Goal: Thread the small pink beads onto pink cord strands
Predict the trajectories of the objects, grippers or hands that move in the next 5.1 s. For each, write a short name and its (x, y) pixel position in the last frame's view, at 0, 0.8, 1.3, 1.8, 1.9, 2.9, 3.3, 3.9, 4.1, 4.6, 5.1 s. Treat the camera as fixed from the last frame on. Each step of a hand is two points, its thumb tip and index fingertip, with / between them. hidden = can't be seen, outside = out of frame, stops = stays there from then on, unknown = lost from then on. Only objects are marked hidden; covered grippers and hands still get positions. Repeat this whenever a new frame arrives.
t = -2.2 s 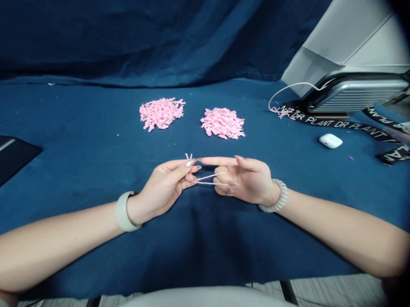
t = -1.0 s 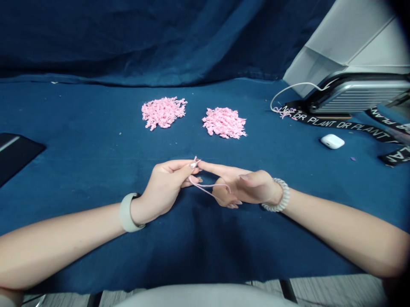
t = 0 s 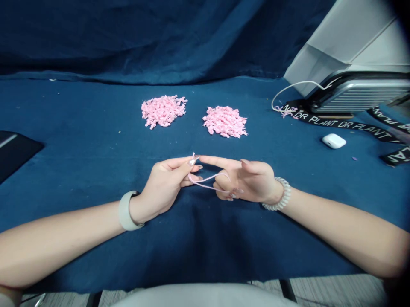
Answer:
pink cord strand: (205, 182) (206, 186) (206, 178) (205, 179) (205, 179) (204, 187) (204, 187) (203, 186) (204, 187) (204, 180) (193, 183)
left hand: (195, 162)/(199, 159) (197, 166)/(199, 159) (193, 162)/(195, 161) (195, 167)/(201, 161) (196, 167)/(202, 161) (198, 168)/(199, 168) (198, 167)/(198, 168) (198, 167)/(200, 170) (199, 169)/(200, 175) (196, 160)/(193, 169) (210, 109)/(200, 110)
right hand: (238, 161)/(199, 160) (236, 182)/(198, 161) (237, 159)/(203, 159) (236, 155)/(206, 157) (236, 156)/(207, 158) (229, 173)/(201, 168) (229, 174)/(200, 168) (222, 175)/(202, 166) (221, 175)/(203, 167) (219, 176)/(205, 170) (212, 184)/(196, 175)

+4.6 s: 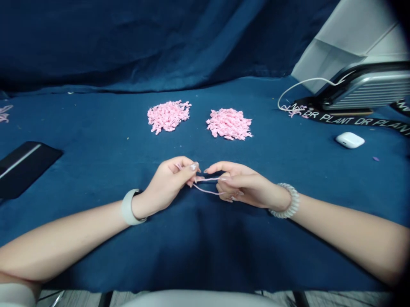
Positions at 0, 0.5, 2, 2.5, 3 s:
pink cord strand: (207, 185) (196, 188) (193, 195) (202, 198) (197, 197)
left hand: (198, 165)/(195, 173) (204, 120)/(196, 120) unknown
right hand: (221, 181)/(208, 174) (214, 189)/(199, 179) (212, 190)/(201, 186) stops

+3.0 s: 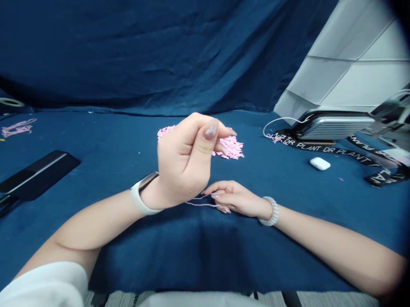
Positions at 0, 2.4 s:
pink cord strand: (200, 202) (231, 216)
left hand: (217, 128)/(233, 138) (202, 205)/(260, 185)
right hand: (213, 196)/(203, 195) (209, 240)/(213, 225)

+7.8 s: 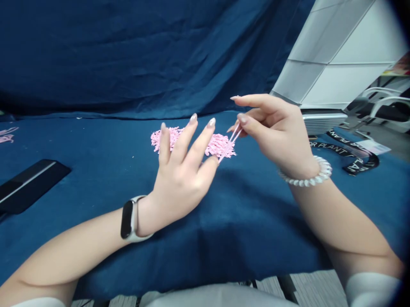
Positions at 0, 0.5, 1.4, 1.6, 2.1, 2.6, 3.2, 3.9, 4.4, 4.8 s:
pink cord strand: (232, 138) (217, 168) (214, 190) (215, 191) (215, 193) (219, 183) (224, 148) (210, 168) (211, 169) (214, 171)
left hand: (212, 168)/(215, 165) (205, 192)/(206, 183) (209, 197)/(210, 176) (208, 199)/(207, 179) (207, 200)/(210, 180) (210, 197)/(209, 186) (222, 169)/(217, 177) (209, 189)/(210, 195) stops
right hand: (242, 119)/(232, 102) (224, 146)/(210, 130) (209, 177)/(192, 168) (210, 178)/(191, 169) (211, 180)/(192, 173) (214, 167)/(197, 155) (241, 117)/(234, 111) (213, 148)/(211, 142) stops

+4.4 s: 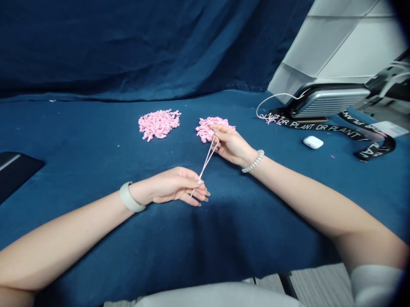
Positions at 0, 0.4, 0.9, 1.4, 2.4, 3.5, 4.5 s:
pink cord strand: (208, 159) (211, 162) (212, 166) (210, 160) (211, 179) (208, 193) (206, 191)
left hand: (204, 184)/(205, 190) (204, 185)/(205, 192) (201, 187)/(206, 194) (202, 184)/(208, 191) (201, 204)/(207, 212) (187, 215)/(193, 224) (187, 214)/(191, 222)
right hand: (212, 132)/(208, 128) (212, 132)/(206, 131) (216, 147)/(208, 146) (216, 133)/(209, 125) (225, 161)/(216, 159) (223, 174)/(219, 170) (233, 176)/(220, 174)

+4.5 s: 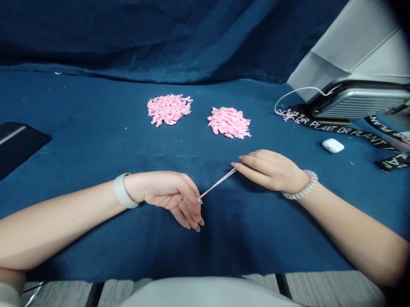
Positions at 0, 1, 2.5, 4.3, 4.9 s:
pink cord strand: (217, 183) (198, 182) (199, 180) (202, 201) (210, 205)
right hand: (247, 171)/(232, 168) (211, 195)/(211, 189) (213, 182)/(209, 187) (230, 218)/(239, 231) (221, 211)/(213, 217)

